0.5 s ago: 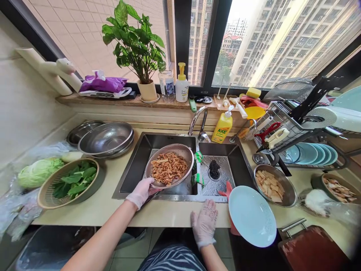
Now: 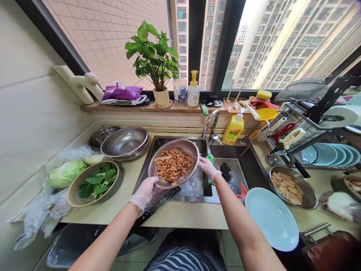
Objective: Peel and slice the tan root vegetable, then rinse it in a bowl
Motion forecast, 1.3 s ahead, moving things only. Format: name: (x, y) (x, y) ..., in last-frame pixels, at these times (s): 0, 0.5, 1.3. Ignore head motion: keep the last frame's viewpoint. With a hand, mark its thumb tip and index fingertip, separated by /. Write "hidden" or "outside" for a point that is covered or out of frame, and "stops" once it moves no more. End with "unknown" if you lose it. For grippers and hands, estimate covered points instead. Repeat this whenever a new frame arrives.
steel colander with brown shredded food: (174, 163) (205, 190) (217, 204)
right hand: (196, 164)/(194, 161) (229, 169)/(226, 166) (228, 182)/(225, 177)

